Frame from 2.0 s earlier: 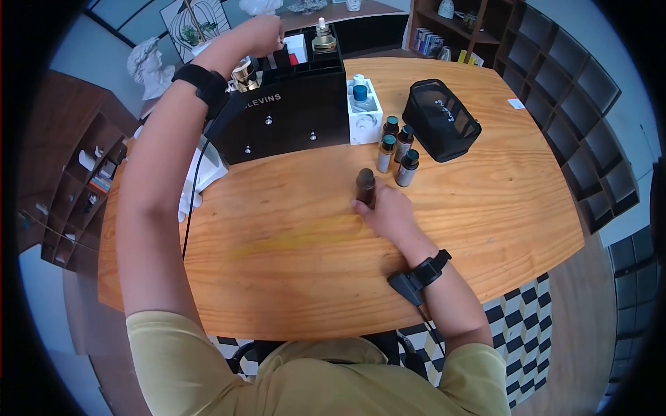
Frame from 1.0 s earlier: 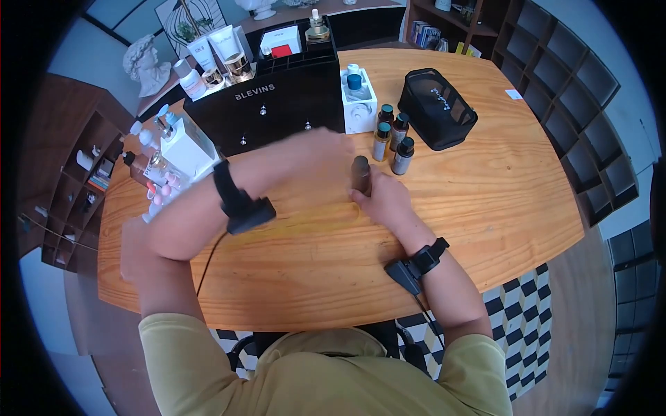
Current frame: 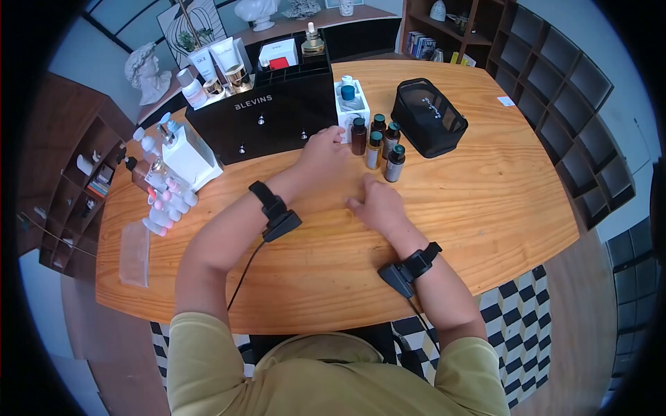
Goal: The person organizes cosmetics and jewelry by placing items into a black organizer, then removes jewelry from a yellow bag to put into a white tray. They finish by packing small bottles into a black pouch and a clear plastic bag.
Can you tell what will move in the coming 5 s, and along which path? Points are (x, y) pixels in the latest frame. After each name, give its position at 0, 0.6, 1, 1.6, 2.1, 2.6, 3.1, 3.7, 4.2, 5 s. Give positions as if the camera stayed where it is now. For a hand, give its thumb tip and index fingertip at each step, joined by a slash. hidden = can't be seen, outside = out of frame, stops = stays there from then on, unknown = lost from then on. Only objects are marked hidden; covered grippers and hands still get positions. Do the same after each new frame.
white box with red label: (278, 55) (278, 55) (278, 55) (278, 55) (278, 55) (283, 55) (284, 54) (283, 53) (276, 46) (286, 209)
sheer yellow ribbon: (292, 230) (292, 230) (292, 230) (292, 230) (292, 230) (292, 230) (292, 230) (292, 230) (296, 233) (304, 238)
small dark bottle with white tip: (264, 66) (264, 66) (264, 66) (265, 65) (296, 58) stops
left hand: (348, 149)/(343, 135) (299, 117)/(294, 115) (283, 45)/(271, 43) (266, 65)/(258, 56) (297, 54)/(288, 55) (277, 62)/(280, 45) (275, 66)/(274, 43) (273, 62)/(275, 40) (268, 47)/(259, 16) (285, 220)/(282, 182)
right hand: (350, 200)/(365, 190) (350, 198)/(365, 189) (351, 196)/(365, 189) (351, 197)/(363, 186) (350, 195)/(363, 187) (352, 196)/(364, 188) (352, 195)/(366, 188) (352, 196)/(365, 188) (351, 196)/(363, 189) (348, 240)/(369, 238)

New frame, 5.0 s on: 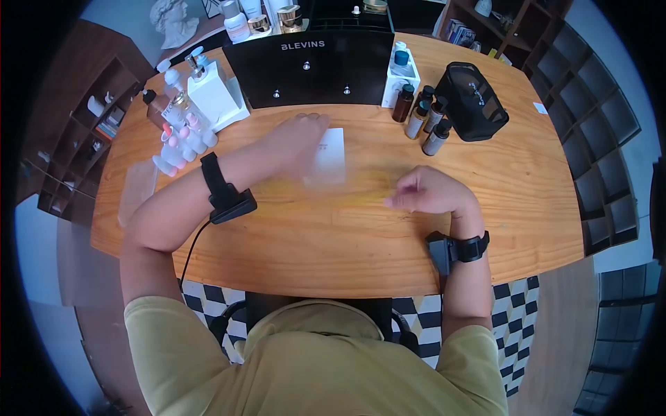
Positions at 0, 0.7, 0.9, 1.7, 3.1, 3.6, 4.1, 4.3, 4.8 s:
white box with red label: (327, 158) (275, 163) (270, 165) (378, 170) (316, 179) stops
sheer yellow ribbon: (338, 193) (370, 182) (405, 199) (426, 221) (313, 132) (325, 139) (328, 124) (310, 122) (328, 156)
left hand: (318, 172)/(322, 132) (277, 180)/(268, 145) (270, 180)/(261, 145) (372, 185)/(366, 141) (319, 130)/(312, 137) (313, 131)/(316, 108) (303, 110)/(312, 103) (290, 97)/(305, 98) (308, 199)/(311, 199)
right hand: (385, 204)/(404, 206) (402, 166)/(396, 161) (400, 175)/(413, 172) (404, 185)/(418, 186) (323, 152)/(321, 130) (304, 162)/(310, 159) (295, 137)/(299, 153) (308, 123)/(305, 148) (313, 114)/(304, 143)

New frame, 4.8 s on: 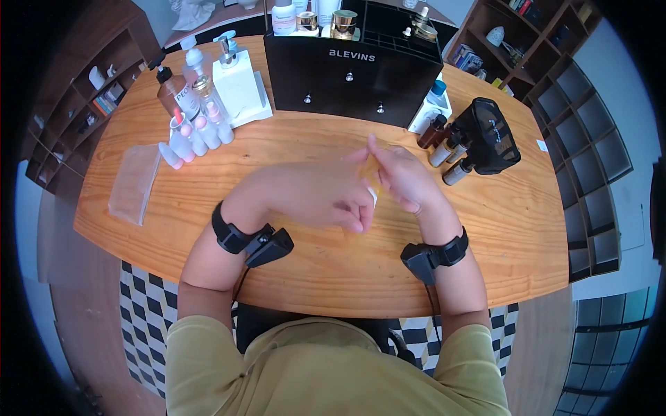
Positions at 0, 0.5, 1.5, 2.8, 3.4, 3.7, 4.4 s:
sheer yellow ribbon: (377, 181) (362, 170) (354, 175) (355, 156) (350, 156) (358, 167) (358, 175)
left hand: (363, 226)/(361, 224) (348, 157)/(348, 154) (345, 158)/(321, 176) (357, 183)/(346, 177) (348, 182)/(339, 187) (354, 185)/(348, 181) (349, 182)/(345, 182)
right hand: (370, 135)/(350, 162) (361, 155)/(359, 148) (351, 168)/(351, 172) (357, 174)/(366, 170) (363, 183)/(359, 172) (364, 186)/(361, 182) (367, 190)/(368, 187)

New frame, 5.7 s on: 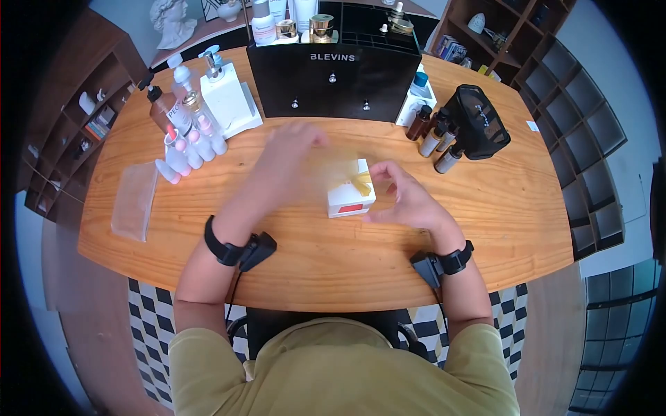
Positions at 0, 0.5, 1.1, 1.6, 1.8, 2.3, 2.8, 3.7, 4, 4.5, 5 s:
left hand: (325, 173)/(329, 147) (346, 179)/(346, 173) (326, 162)/(328, 154) (349, 197)/(341, 186) (341, 192)/(334, 185) (351, 196)/(336, 185) (351, 184)/(341, 179) (345, 173)/(335, 158) (351, 202)/(355, 176) stops
right hand: (367, 214)/(372, 179) (356, 195)/(365, 181) (368, 192)/(373, 182) (360, 198)/(361, 188) (363, 199)/(363, 193) (362, 203)/(375, 149) (353, 205)/(370, 152) (347, 161)/(347, 162) (353, 157)/(351, 156) (355, 153)/(356, 155) (374, 121)/(373, 124)

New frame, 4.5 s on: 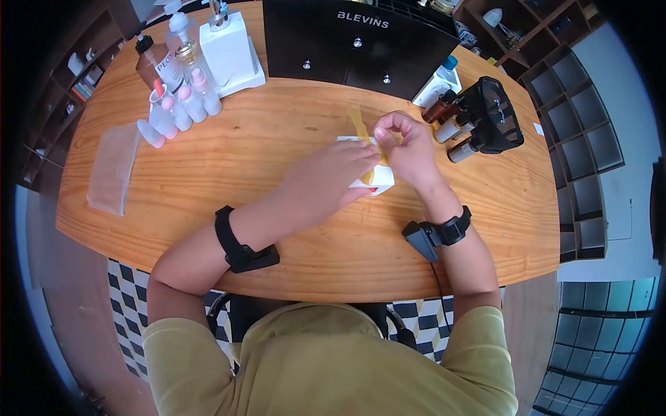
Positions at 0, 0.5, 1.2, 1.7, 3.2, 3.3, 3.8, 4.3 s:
left hand: (367, 193)/(376, 159) (369, 192)/(376, 160) (367, 192)/(377, 159) (370, 194)/(380, 160) (371, 100)/(341, 113) (370, 106)/(340, 116) (276, 170)/(246, 185) (195, 282)/(178, 286)
right hand: (376, 130)/(376, 132) (401, 97)/(398, 100) (504, 78)/(495, 81) (444, 93)/(438, 100) (392, 109)/(378, 119) (398, 108)/(384, 119) (395, 107)/(401, 106) (410, 106)/(415, 127)

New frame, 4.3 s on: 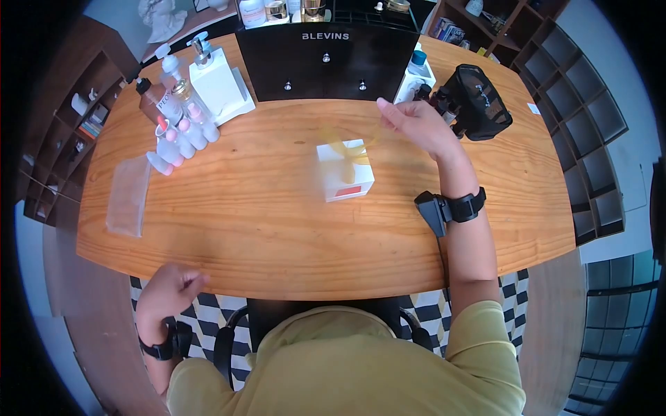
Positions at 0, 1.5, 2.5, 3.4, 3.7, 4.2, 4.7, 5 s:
white box with red label: (346, 171) (357, 108) outside outside stops
sheer yellow ribbon: (349, 155) (363, 89) outside outside outside outside stops
dark bottle with grey label and teal cap: (447, 139) (447, 139) (447, 139) (447, 139) (447, 139) (447, 139) (451, 137) (428, 144)
left hand: (204, 286)/(189, 290) (330, 184)/(326, 166) (329, 176)/(326, 170) (329, 176)/(326, 171) (329, 177)/(326, 171) (330, 180)/(328, 174) (359, 166)/(356, 163) (435, 159)/(426, 139)
right hand: (379, 106)/(391, 125) (356, 110)/(366, 68) outside (363, 6)/outside (351, 1)/outside (434, 35)/(440, 29) (434, 145)/(448, 137) (429, 161)/(432, 147)

